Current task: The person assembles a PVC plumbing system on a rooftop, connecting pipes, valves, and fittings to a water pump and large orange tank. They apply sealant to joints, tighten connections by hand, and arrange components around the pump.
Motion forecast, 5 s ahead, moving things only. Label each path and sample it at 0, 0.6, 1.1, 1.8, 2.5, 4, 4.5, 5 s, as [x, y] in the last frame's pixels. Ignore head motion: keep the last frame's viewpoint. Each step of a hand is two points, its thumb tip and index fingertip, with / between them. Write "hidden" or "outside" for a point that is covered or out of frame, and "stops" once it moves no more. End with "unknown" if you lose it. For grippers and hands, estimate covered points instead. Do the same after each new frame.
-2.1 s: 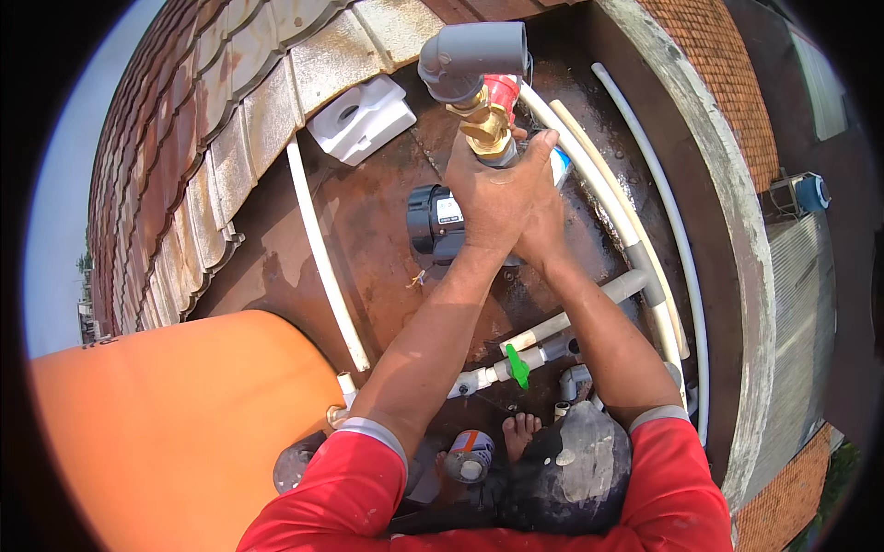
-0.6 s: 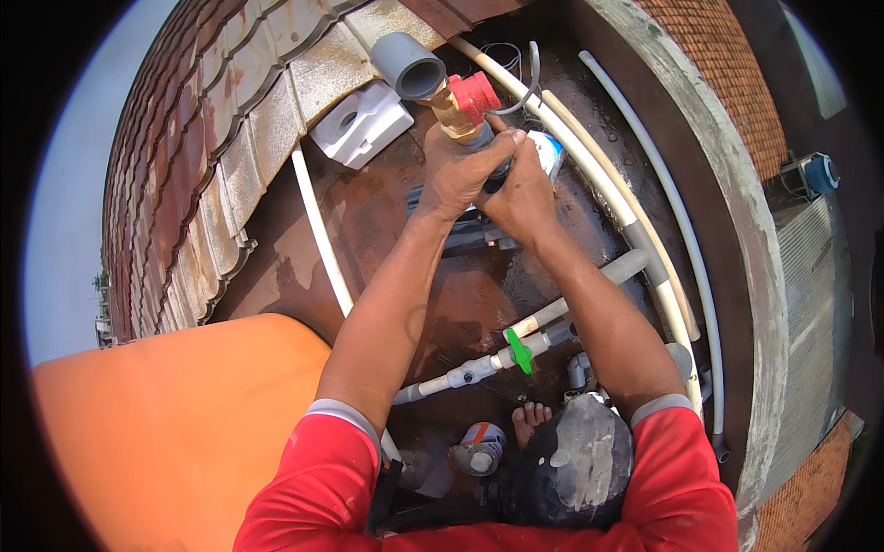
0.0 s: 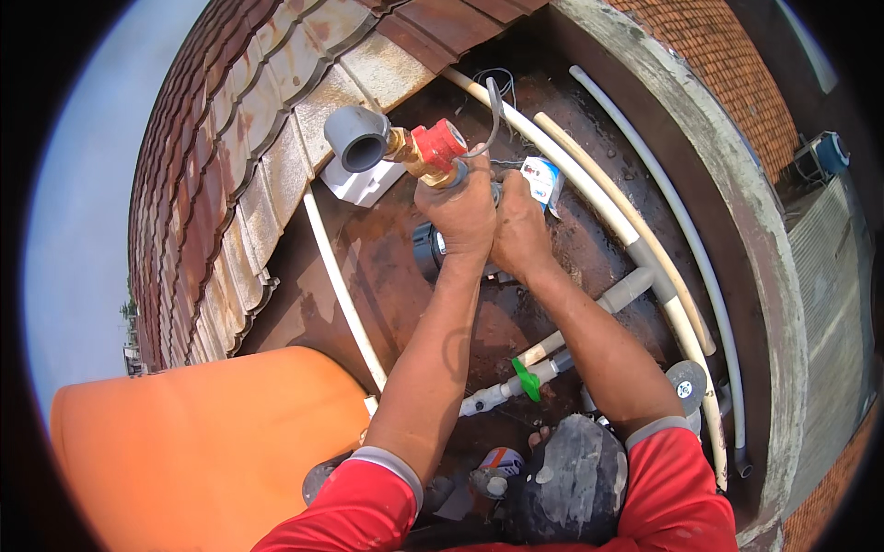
black water pump: [449, 246] [473, 252] [449, 250] [454, 251] [459, 252] [468, 255] [464, 247] [466, 242]
pipe assembly with red flow switch and grey elbow: [428, 152] [444, 154] [452, 148] [443, 152] [448, 152] [508, 114] [479, 98] [469, 105]
left hand: [483, 153]/[474, 155] [498, 175]/[487, 164] [492, 148]/[479, 151] [502, 139]/[488, 152] [509, 176]/[491, 169] [456, 191]/[424, 157] [446, 238]/[422, 220] [408, 356]/[392, 310]
right hand: [479, 216]/[505, 189] [481, 224]/[506, 190] [473, 217]/[506, 186] [477, 222]/[509, 179] [474, 220]/[509, 183] [491, 211]/[518, 172] [495, 207]/[546, 168] [484, 243]/[533, 201]

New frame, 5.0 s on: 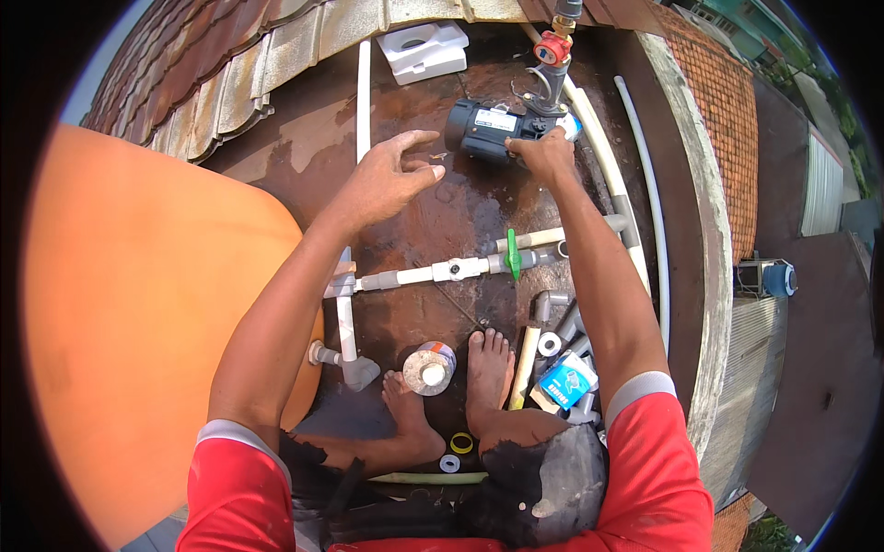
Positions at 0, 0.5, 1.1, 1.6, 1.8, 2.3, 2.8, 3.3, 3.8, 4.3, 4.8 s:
black water pump: [500, 132] [495, 136] [495, 140] [500, 152] stops
pipe assembly with red flow switch and grey elbow: [554, 50] [567, 52] [572, 44] [569, 49] [567, 48] [547, 46] stops
left hand: [441, 175]/[432, 141] [370, 346]/[375, 300] [374, 353]/[379, 307] [374, 357]/[381, 311] [375, 358]/[382, 311] [390, 347]/[393, 301] [377, 350]/[380, 303] [407, 433]/[418, 371] [444, 546]/[455, 453] [295, 420]/[291, 422] [301, 406]/[295, 405]
right hand: [506, 145]/[552, 138] [518, 126]/[540, 142] [524, 136]/[542, 135] [528, 143]/[554, 133] [526, 139]/[555, 132] [545, 52]/[568, 40] [476, 121]/[496, 126] [535, 405]/[502, 411] [561, 472]/[556, 472] [569, 505]/[583, 508] [393, 523]/[396, 515]

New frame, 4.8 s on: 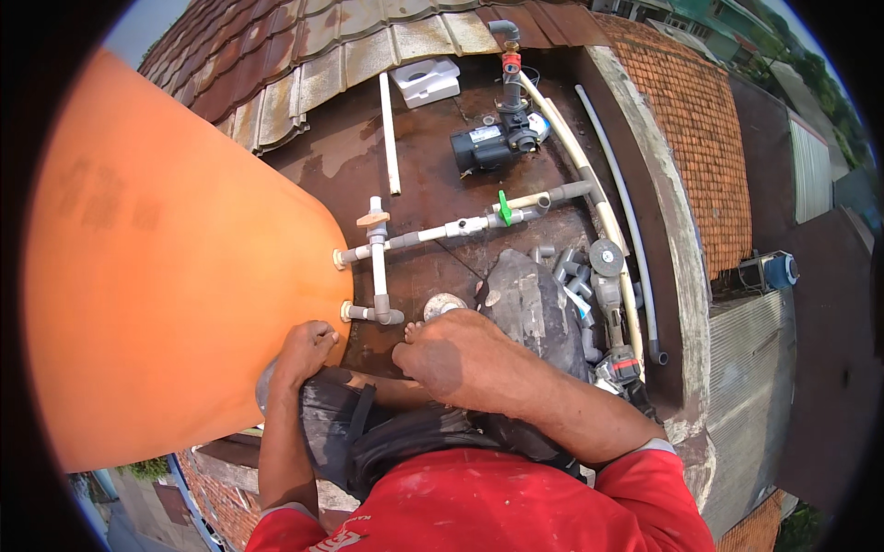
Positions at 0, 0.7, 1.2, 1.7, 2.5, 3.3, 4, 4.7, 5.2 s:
left hand: [335, 336]/[329, 339] [332, 334]/[329, 336] [337, 335]/[328, 340] [340, 335]/[331, 340] [341, 337]/[332, 341] [348, 349]/[346, 349] [343, 346]/[343, 343] [352, 335]/[346, 324] [459, 179]/[442, 180]
right hand: [420, 374]/[424, 363] [417, 373]/[412, 361] [419, 372]/[419, 360] [437, 367]/[437, 360] [448, 368]/[447, 357] [454, 370]/[443, 356] [451, 374]/[452, 364] [460, 377]/[457, 362] [581, 139]/[576, 147]

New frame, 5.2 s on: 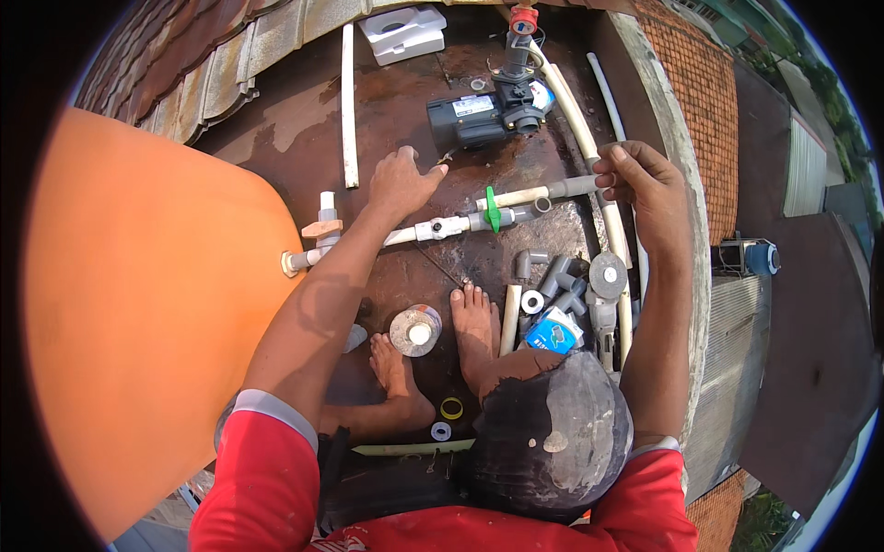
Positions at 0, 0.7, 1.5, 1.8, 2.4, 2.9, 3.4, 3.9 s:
blue and white cardboard box: [552, 334] [552, 334] [552, 334] [552, 334] [552, 334] [538, 325] [495, 285] [496, 281]
black plastic bag: hidden hidden hidden hidden [567, 394] [567, 394] [550, 414] [549, 421]
left hand: [436, 168]/[414, 166] [537, 216]/[552, 200] [474, 240]/[467, 221] [477, 231]/[471, 213] [484, 301]/[477, 298] [526, 332]/[514, 307] [486, 286]/[482, 294] [478, 295]/[467, 298]
right hand: [614, 148]/[602, 154] [568, 253]/[574, 253] [524, 213]/[540, 209] [530, 209]/[546, 206] [578, 300]/[580, 300] [541, 345]/[561, 330] [595, 382]/[594, 375] [568, 385]/[572, 372]

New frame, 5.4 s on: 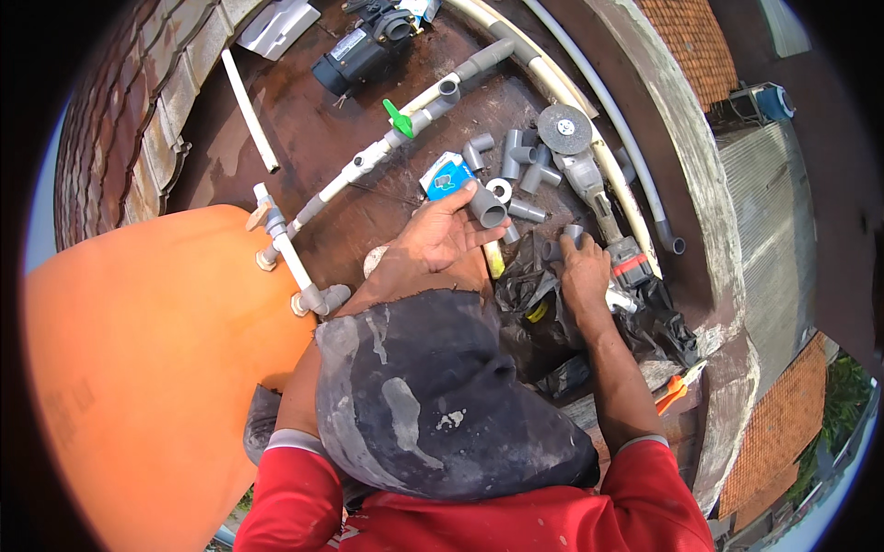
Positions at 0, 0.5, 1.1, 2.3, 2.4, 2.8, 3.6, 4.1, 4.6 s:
grey PVC tee fitting: [564, 244] [535, 233] [513, 236] [564, 226] stops
grey PVC straight coupling: [485, 204] [472, 187] [456, 182] [316, 256] [300, 259] [262, 312] hidden hidden [416, 362]
left hand: [471, 185]/[485, 191] [481, 188]/[482, 178] [472, 206]/[469, 170] [318, 238]/[325, 232] [309, 241]/[310, 242] [290, 305]/[284, 315] [315, 386]/[312, 384] [396, 374]/[389, 363] [416, 388]/[410, 373]
right hand: [558, 263]/[565, 238] [550, 239]/[541, 209] [513, 248]/[511, 209] [524, 368]/[524, 352] [525, 367]/[530, 357] [564, 263]/[569, 260] [651, 294]/[669, 288] [528, 339]/[526, 326] [522, 295]/[535, 287]

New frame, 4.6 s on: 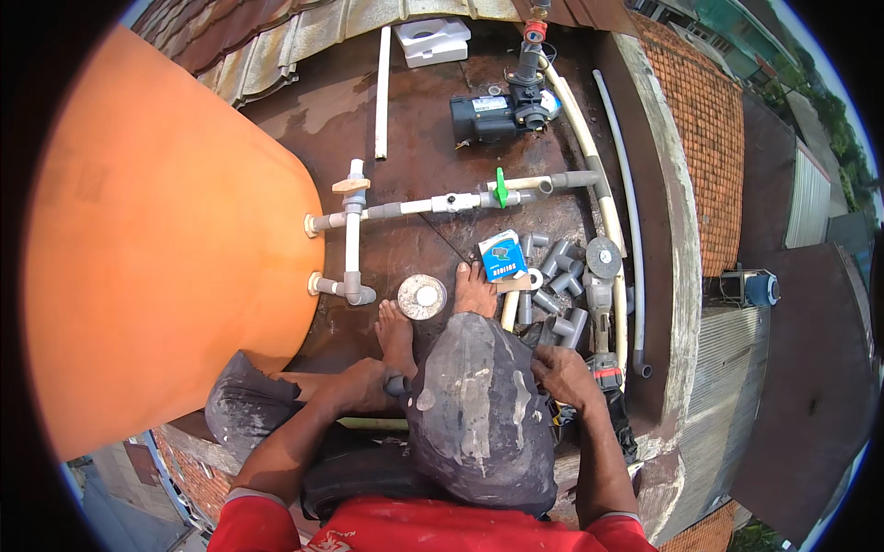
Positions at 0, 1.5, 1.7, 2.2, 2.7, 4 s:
blue and white cardboard box: [501, 258] [559, 239] [540, 225] stops
grey PVC straight coupling: [395, 385] [423, 366] [441, 394] [427, 324] [448, 349] [300, 378]
black plastic bag: [552, 373] [484, 386] [497, 400] [519, 389] stops
grey PVC threaded adapter: hidden [469, 390] [469, 390] hidden hidden [275, 291]
left hand: [397, 405]/[396, 390] [411, 376]/[411, 368] [419, 405]/[422, 398] [424, 342]/[415, 315] [440, 353]/[430, 340] [260, 291]/[277, 274]
right hand: [529, 363]/[536, 363] [568, 269]/[583, 278] [583, 295]/[601, 296] [583, 394]/[604, 374] [661, 391]/[675, 379] [454, 400]/[453, 394]

